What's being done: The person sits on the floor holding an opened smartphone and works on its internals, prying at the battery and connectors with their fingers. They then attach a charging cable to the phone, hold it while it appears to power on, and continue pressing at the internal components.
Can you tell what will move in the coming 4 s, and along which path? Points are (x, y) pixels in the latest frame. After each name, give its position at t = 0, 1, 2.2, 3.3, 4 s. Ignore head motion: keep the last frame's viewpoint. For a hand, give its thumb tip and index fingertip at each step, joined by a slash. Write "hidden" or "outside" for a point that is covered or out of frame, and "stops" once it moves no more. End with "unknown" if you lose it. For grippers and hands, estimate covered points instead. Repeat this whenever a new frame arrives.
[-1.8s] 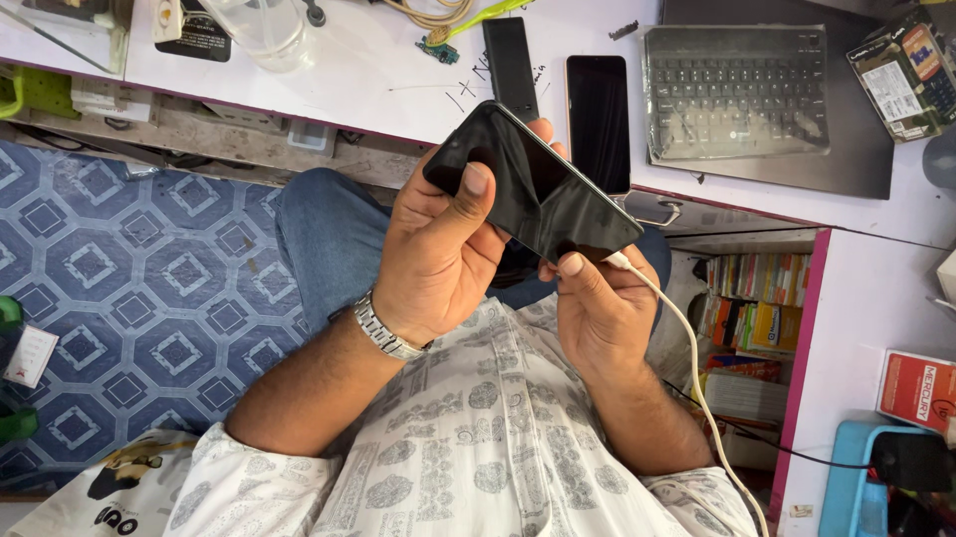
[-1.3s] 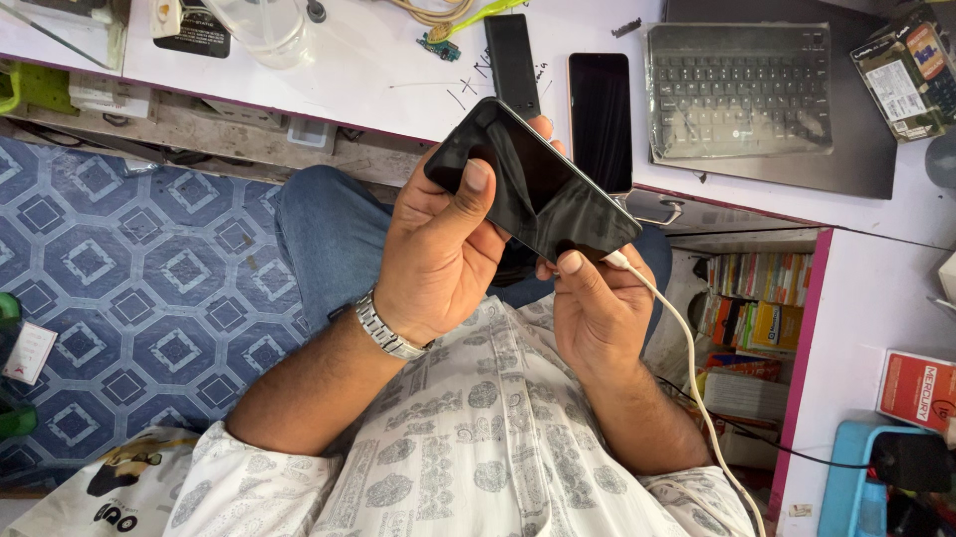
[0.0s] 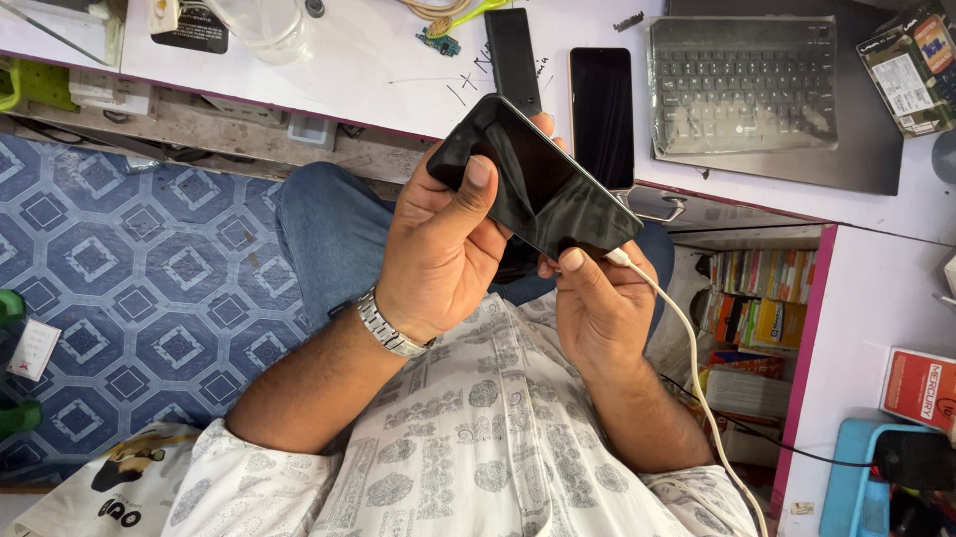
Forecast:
opened smartphone with exposed battery: (535, 180) (533, 177) (534, 178) (534, 177) (535, 231)
white charging cable: (695, 367) (694, 367) (692, 367) (692, 365) (703, 398)
left hand: (478, 166)/(507, 141) (479, 159)/(508, 122) (478, 161)/(510, 123) (477, 158)/(509, 123) (457, 206)/(504, 176)
right hand: (574, 255)/(578, 232) (574, 251)/(576, 227) (573, 251)/(577, 231) (575, 251)/(576, 230) (567, 288)/(596, 281)

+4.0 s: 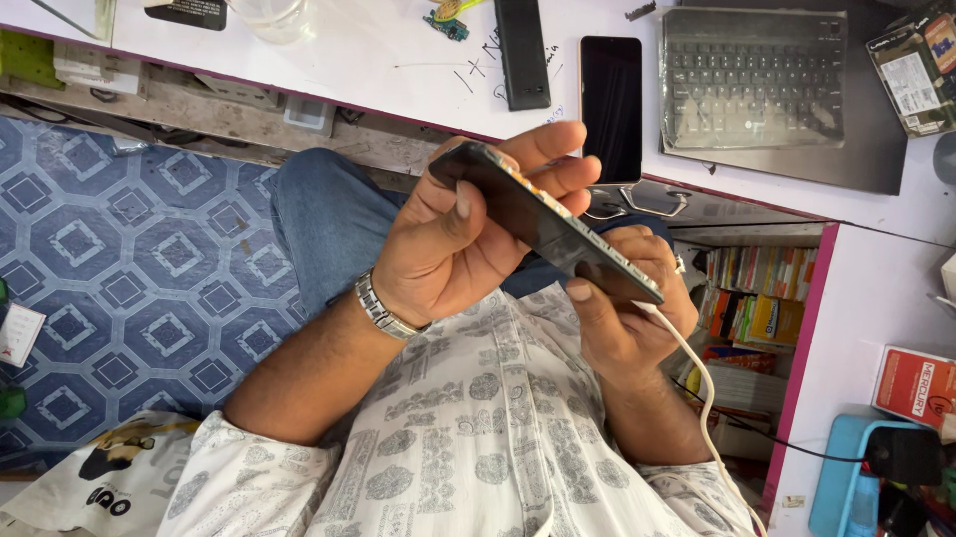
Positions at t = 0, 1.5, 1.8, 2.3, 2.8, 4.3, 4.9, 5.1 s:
opened smartphone with exposed battery: (544, 224) (488, 296) (488, 296) (494, 277) (486, 294) (505, 256) (478, 320) (467, 354)
white charging cable: (708, 395) (702, 443) (705, 443) (716, 432) (702, 436) (708, 407) (738, 435) (745, 440)
left hand: (466, 197)/(516, 167) (444, 335)/(492, 185) (442, 330)/(491, 181) (458, 291)/(491, 172) (443, 335)/(490, 195) (480, 269)/(487, 182) (447, 420)/(458, 248) (448, 460)/(443, 283)
right hand: (572, 283)/(602, 275) (577, 324)/(602, 311) (577, 320)/(603, 308) (586, 301)/(604, 293) (584, 321)/(620, 303) (585, 290)/(609, 262) (599, 448)/(607, 258) (572, 460)/(573, 279)

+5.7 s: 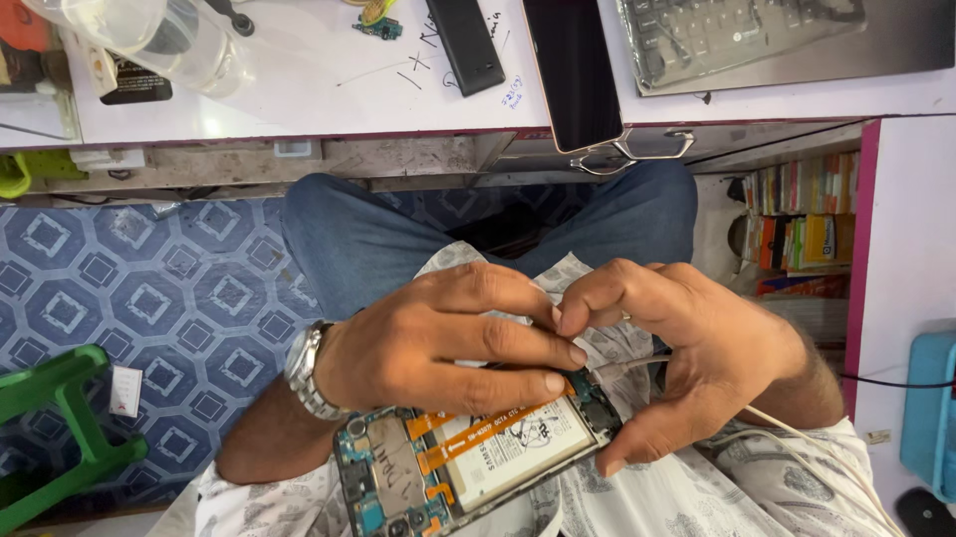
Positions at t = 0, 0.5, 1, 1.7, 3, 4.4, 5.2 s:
opened smartphone with exposed battery: (471, 447) (472, 466) (471, 473) (474, 484) (472, 493) (474, 503) (476, 508)
white charging cable: (759, 415) (773, 420) (776, 427) (782, 442) hidden hidden hidden
left hand: (530, 406)/(557, 386) (534, 433)/(551, 407) (537, 435)/(554, 414) (537, 450)/(558, 425) (534, 456)/(557, 438) (535, 474)/(567, 445) (542, 470)/(563, 451)
right hand: (621, 473)/(570, 327) (633, 395)/(598, 364) (629, 405)/(604, 383) (625, 415)/(602, 399) (615, 420)/(596, 403) (624, 451)/(604, 406) (614, 431)/(600, 407)

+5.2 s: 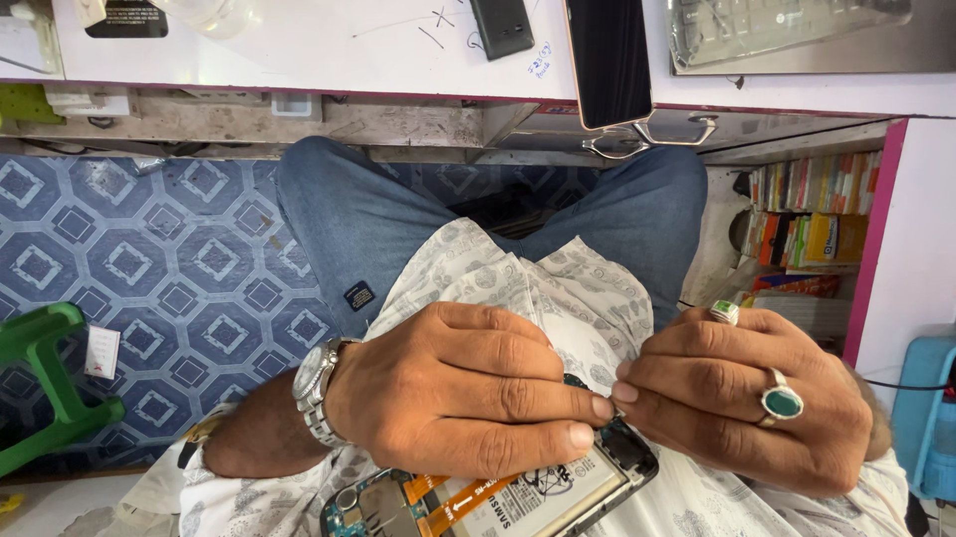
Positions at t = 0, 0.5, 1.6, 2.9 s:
opened smartphone with exposed battery: (490, 492) (421, 430) (425, 269) (353, 295)
white charging cable: hidden (796, 425) hidden (722, 395)
left hand: (559, 456)/(583, 437) (503, 393)/(526, 341) (488, 275)/(495, 231) (448, 289)/(440, 252)
right hand: (630, 419)/(620, 395) (806, 397)/(783, 365) (648, 361)/(638, 371) (701, 301)/(681, 297)

